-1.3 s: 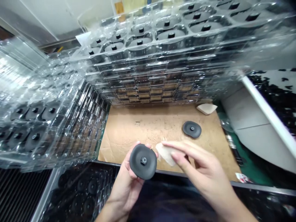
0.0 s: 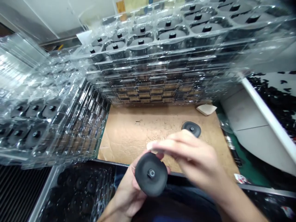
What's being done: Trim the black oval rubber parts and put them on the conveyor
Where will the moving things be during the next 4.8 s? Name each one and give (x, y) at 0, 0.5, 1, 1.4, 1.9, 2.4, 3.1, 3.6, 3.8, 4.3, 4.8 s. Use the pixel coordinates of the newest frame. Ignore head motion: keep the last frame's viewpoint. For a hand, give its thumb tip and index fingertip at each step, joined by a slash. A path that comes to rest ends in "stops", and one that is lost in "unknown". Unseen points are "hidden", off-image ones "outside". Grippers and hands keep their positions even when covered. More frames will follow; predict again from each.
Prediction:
black oval rubber part: (151, 175) (145, 167) (141, 167) (150, 167) (153, 175) (127, 169) (163, 9) (162, 15) stops
cream wedge sponge: (154, 147) (165, 149) (167, 157) (153, 148) stops
left hand: (151, 169)/(153, 154) (141, 173)/(143, 148) (129, 171)/(137, 147) (154, 186)/(116, 148) (161, 204)/(148, 154) (116, 175)/(122, 171) outside unknown
right hand: (165, 162)/(148, 162) (166, 152)/(157, 146) (167, 152)/(159, 148) (160, 158)/(153, 148) (162, 189)/(161, 180) (138, 126)/(137, 127) (137, 126)/(136, 125) (140, 123)/(139, 123) (140, 125)/(139, 123) (200, 98)/(189, 96) unknown

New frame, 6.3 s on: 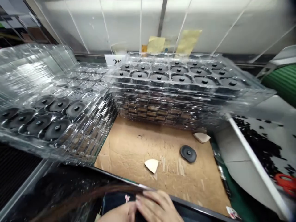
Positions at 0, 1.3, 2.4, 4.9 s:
cream wedge sponge: (152, 165) (136, 166) (147, 158) (160, 156)
black oval rubber part: (140, 215) (132, 163) (133, 162) hidden
left hand: (133, 193)/(144, 189) (131, 160)/(127, 153) (131, 159)/(128, 151) unknown
right hand: outside/(138, 203) (140, 157)/(135, 157) (146, 154)/(142, 154) (168, 161)/(159, 160)

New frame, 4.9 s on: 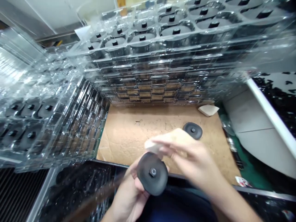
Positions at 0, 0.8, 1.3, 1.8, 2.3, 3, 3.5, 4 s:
cream wedge sponge: (154, 146) (170, 149) (150, 191) (166, 194) (158, 189) (147, 181) (172, 179) (189, 177)
black oval rubber part: hidden (148, 159) (146, 172) (158, 176) (157, 183) (159, 193) (160, 187) (153, 160)
right hand: (163, 152)/(151, 152) (167, 152)/(161, 144) (154, 178)/(139, 173) (180, 195)/(164, 189) (164, 177)/(149, 173) (182, 186)/(160, 182) (168, 177)/(153, 179) (189, 172)/(180, 165)

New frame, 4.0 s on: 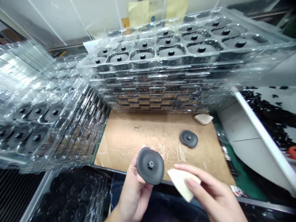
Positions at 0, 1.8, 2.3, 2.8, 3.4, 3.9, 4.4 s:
cream wedge sponge: (183, 183) (158, 190) (154, 176) (156, 173) (159, 170) (151, 194) (146, 180)
black oval rubber part: (150, 165) hidden hidden (145, 184) (149, 177) (142, 178) (144, 181)
right hand: (183, 178)/(175, 170) (183, 194)/(165, 182) (156, 180)/(142, 181) (155, 177)/(141, 175) (168, 176)/(157, 162) (161, 191)/(147, 184) (155, 187)/(142, 191)

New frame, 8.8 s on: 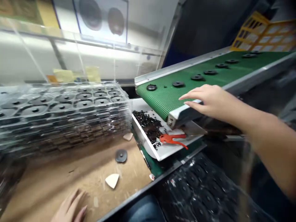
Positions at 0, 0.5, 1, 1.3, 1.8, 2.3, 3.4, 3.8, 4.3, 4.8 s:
cream wedge sponge: (112, 181) (112, 181) (112, 181) (112, 181) (112, 181) (111, 181) (71, 215) (57, 215) (47, 197) (96, 183)
black oval rubber part: (152, 88) (148, 87) (119, 141) (86, 188) (67, 209) (63, 212) (70, 210) (68, 213) (62, 221) (65, 216)
right hand: (185, 105)/(181, 101) (147, 82)/(148, 80) (117, 120)/(122, 117) (81, 192)/(87, 171) outside/(76, 189) (112, 188)/(112, 179) (79, 198)/(75, 206) (63, 204)/(53, 212) (61, 206)/(49, 208) (98, 182)/(94, 179)

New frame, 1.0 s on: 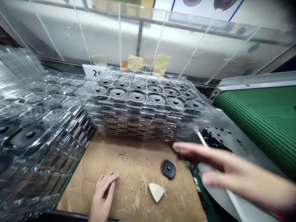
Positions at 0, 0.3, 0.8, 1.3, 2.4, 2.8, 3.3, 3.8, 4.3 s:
cream wedge sponge: (156, 192) (156, 192) (156, 192) (154, 190) (123, 205) (120, 205) (120, 189) (153, 196) (158, 202)
black oval rubber part: (187, 160) (148, 199) (124, 202) (116, 192) (119, 192) (119, 197) (121, 212) (129, 217) (130, 218)
left hand: (116, 184)/(119, 177) outside/(130, 186) (115, 221)/(118, 186) (109, 195)/(109, 182) (117, 195)/(113, 183) (121, 201)/(119, 185) (129, 209)/(128, 192) outside/(129, 191) outside/(129, 192)
right hand: (196, 134)/(195, 128) (154, 213)/(144, 173) outside/(132, 183) (155, 199)/(155, 186) (128, 190)/(124, 194) (123, 195)/(114, 195) (130, 208)/(120, 201) (154, 194)/(149, 185) (159, 205)/(155, 194)

